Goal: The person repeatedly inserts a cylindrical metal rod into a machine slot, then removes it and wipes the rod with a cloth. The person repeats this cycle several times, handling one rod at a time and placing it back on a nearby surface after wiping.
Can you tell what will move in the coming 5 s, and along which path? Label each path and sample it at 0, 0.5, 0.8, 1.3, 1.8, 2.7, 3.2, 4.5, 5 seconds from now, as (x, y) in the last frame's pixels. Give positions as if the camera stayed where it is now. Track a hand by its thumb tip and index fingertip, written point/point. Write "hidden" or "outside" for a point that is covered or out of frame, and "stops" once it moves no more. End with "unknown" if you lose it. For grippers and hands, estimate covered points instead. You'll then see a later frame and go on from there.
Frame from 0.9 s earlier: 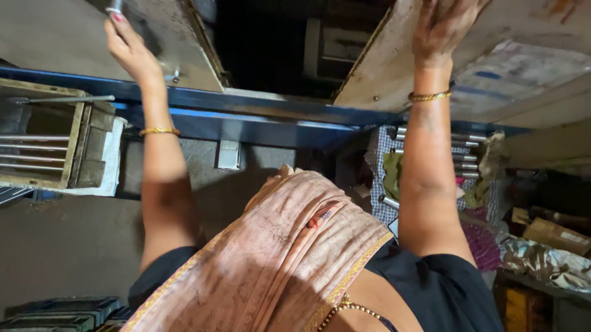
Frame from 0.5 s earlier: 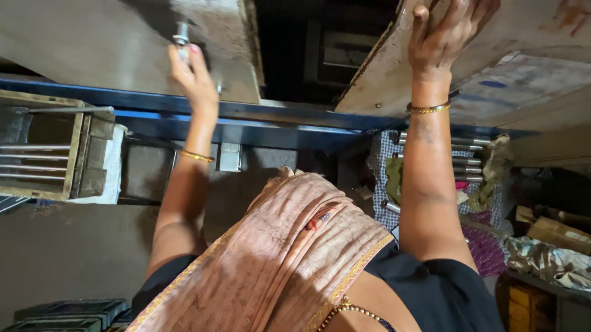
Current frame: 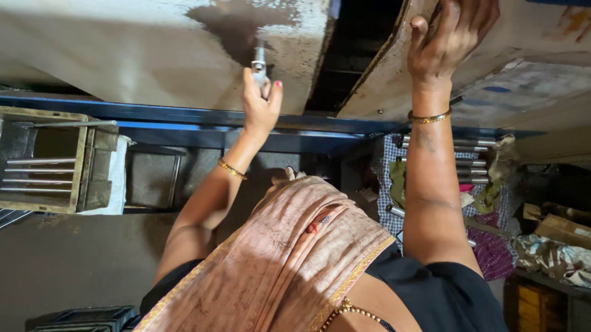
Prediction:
beige sliding machine door with metal handle: (180, 51) (230, 53) (239, 57) (256, 91) (261, 108) stops
beige and pink wiping cloth bundle: (465, 197) (465, 197) (465, 197) (465, 197) (465, 197) (465, 197) (447, 195) (464, 208) (428, 197)
left hand: (277, 82)/(264, 77) (327, 94)/(314, 82) (333, 91)/(323, 78) (320, 120)/(313, 94) (293, 137)/(299, 131) (321, 171)/(328, 169) (358, 170)/(363, 169) (392, 182)/(390, 169) (389, 168)/(401, 165)
right hand: (416, 22)/outside (422, 35)/outside (432, 30)/outside unknown

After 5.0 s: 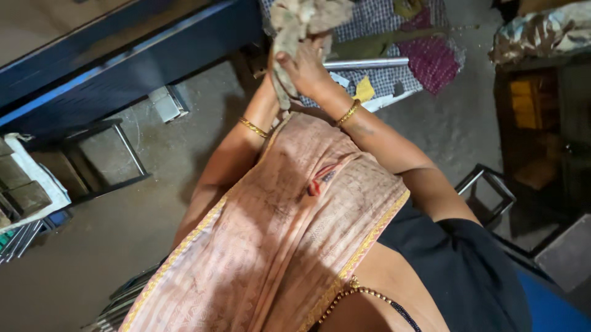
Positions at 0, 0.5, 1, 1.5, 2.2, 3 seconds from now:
beige and pink wiping cloth bundle: (303, 30) (242, 40) (252, 52) (204, 68) (224, 30) (183, 15)
shiny cylindrical metal rod: (358, 64) (346, 67) (354, 72) (347, 87) (234, 27) (259, 36)
left hand: (290, 19)/(305, 9) (228, 14)/(242, 8) (230, 13)/(240, 10) (216, 30)/(222, 26) outside outside
right hand: (278, 59)/(288, 38) (379, 62)/(377, 52) (389, 80)/(387, 66) (380, 116)/(384, 110) (287, 62)/(295, 55) (322, 82)/(328, 75)

